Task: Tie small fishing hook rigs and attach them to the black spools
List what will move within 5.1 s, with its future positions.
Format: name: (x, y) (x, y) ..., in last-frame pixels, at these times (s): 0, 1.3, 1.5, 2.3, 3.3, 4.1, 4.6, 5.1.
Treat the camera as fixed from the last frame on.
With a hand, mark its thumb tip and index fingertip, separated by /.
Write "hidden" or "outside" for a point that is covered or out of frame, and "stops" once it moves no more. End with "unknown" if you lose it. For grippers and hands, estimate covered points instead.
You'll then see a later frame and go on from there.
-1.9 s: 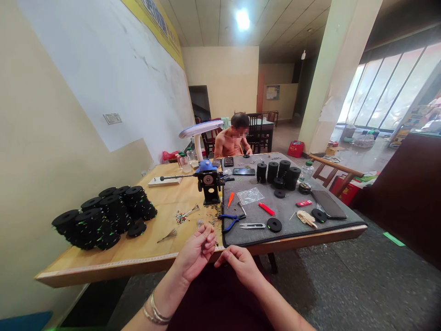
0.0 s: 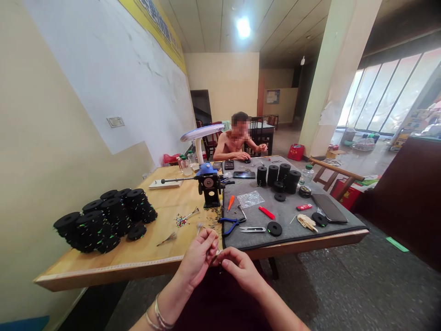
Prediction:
right hand: (222, 261)/(217, 263) (218, 254)/(220, 257) (219, 254)/(221, 257) (220, 261)/(222, 265) (220, 260)/(222, 268) (222, 262)/(222, 265) (223, 264)/(224, 265) (220, 252)/(219, 260)

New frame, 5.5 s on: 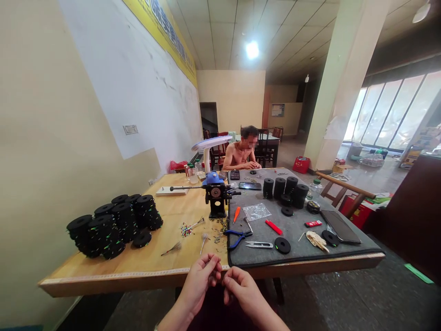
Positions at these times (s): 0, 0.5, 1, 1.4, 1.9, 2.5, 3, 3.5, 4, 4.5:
thin fishing line rig with small hooks: (220, 278) (212, 281) (199, 276) (178, 273) (186, 269) (183, 268) (182, 270) (182, 271) (167, 271) (177, 270)
left hand: (220, 255)/(218, 263) (210, 257)/(209, 265) (196, 270)/(198, 278) (163, 277)/(165, 278) (181, 295)/(189, 279) (173, 294)/(184, 274) (167, 293)/(182, 275) (167, 296)/(177, 287) (148, 298)/(157, 286) (164, 303)/(176, 283)
right hand: (223, 276)/(224, 284) (222, 292)/(224, 298) (199, 276)/(205, 281) (193, 266)/(192, 271) (192, 262)/(190, 270) (187, 267)/(186, 274) (185, 271)/(184, 279) (183, 275)/(184, 283) (183, 270)/(183, 281) (181, 268)/(180, 277)

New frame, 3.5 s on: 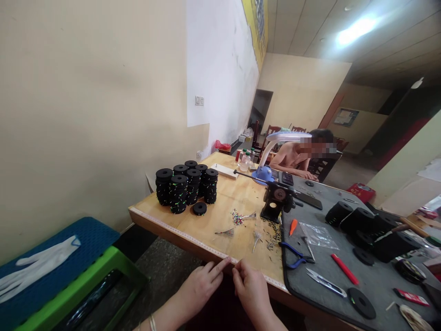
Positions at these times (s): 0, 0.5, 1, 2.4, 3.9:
thin fishing line rig with small hooks: (232, 263) (222, 257) (230, 260) (231, 260) (244, 267)
left hand: (215, 279)/(225, 275) (206, 276)/(215, 269) (217, 289)/(231, 275) (216, 290)/(232, 264) (224, 278)/(230, 262)
right hand: (236, 269)/(234, 278) (236, 264)/(234, 275) (233, 259)/(232, 270) (236, 261)/(235, 273) (260, 274)/(260, 280)

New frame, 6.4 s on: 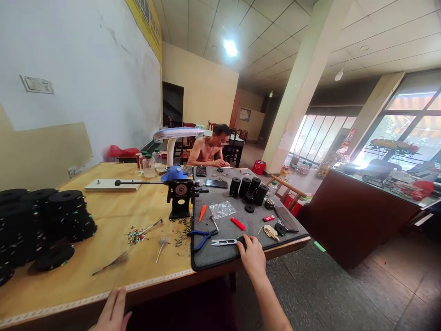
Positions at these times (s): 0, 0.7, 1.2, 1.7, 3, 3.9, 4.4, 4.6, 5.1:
black foam spool: (243, 242) (220, 258) (185, 284) (175, 281) (184, 323) (181, 320) (188, 321) (185, 319) (182, 315)
thin fishing line rig with small hooks: hidden hidden hidden hidden (202, 283) (198, 290) (203, 288) (206, 285) (214, 279)

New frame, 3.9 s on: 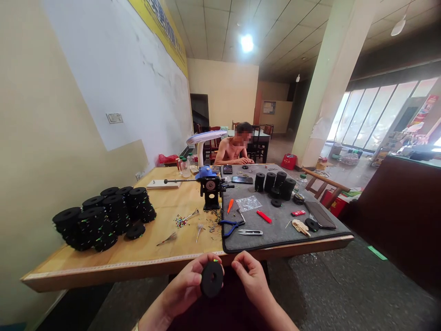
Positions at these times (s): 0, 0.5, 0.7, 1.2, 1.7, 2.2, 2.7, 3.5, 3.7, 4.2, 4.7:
black foam spool: (212, 279) (218, 282) (216, 281) (214, 280) (218, 283) (220, 267) (224, 278) (221, 272) (223, 277) (220, 280) (223, 271)
thin fishing line rig with small hooks: (227, 265) (232, 265) (234, 263) (241, 260) (240, 258) (227, 277) (228, 264) stops
left hand: (203, 282)/(219, 263) (212, 299)/(222, 266) (210, 294)/(220, 265) (211, 296)/(221, 269) (215, 306)/(225, 278) (218, 275)/(218, 253) (222, 292)/(226, 268) (221, 274)/(223, 265) (220, 279)/(225, 277) (218, 273)/(219, 276) (225, 274)/(221, 274)
right hand: (233, 260)/(236, 270) (237, 260)/(240, 270) (240, 258)/(243, 268) (250, 253)/(250, 260) (246, 249)/(246, 256) (227, 280)/(231, 288) (229, 260)/(231, 267) (229, 272)/(229, 276) (230, 271)/(228, 276) (229, 276)/(225, 273) (228, 276)/(227, 272)

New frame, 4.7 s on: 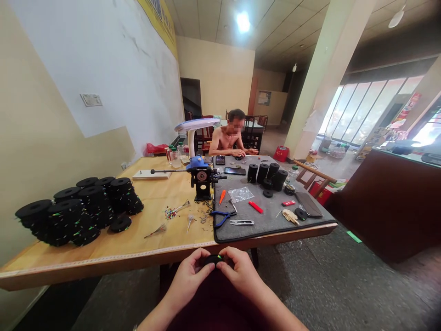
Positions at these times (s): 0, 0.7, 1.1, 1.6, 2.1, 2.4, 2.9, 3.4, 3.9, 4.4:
black foam spool: (214, 261) (215, 270) (213, 269) (215, 264) (218, 265) (219, 265) (220, 265) (218, 269) stops
thin fishing line rig with small hooks: (219, 257) hidden hidden (220, 260) (223, 258) (222, 259) (223, 261) (223, 263) (221, 266) (220, 268)
left hand: (216, 264)/(212, 264) (220, 264)/(216, 265) (217, 260)/(213, 264) (214, 260)/(215, 247) (220, 266)/(219, 255) (219, 266)/(221, 255) (219, 265)/(220, 252) (215, 273)/(219, 252) (220, 269)/(220, 257) (219, 272)/(221, 259)
right hand: (219, 265)/(218, 262) (221, 270)/(217, 270) (222, 268)/(218, 261) (223, 255)/(226, 262) (222, 256)/(224, 264) (222, 254)/(224, 262) (223, 254)/(226, 260) (221, 254)/(228, 259) (220, 259)/(224, 264) (218, 263)/(222, 268)

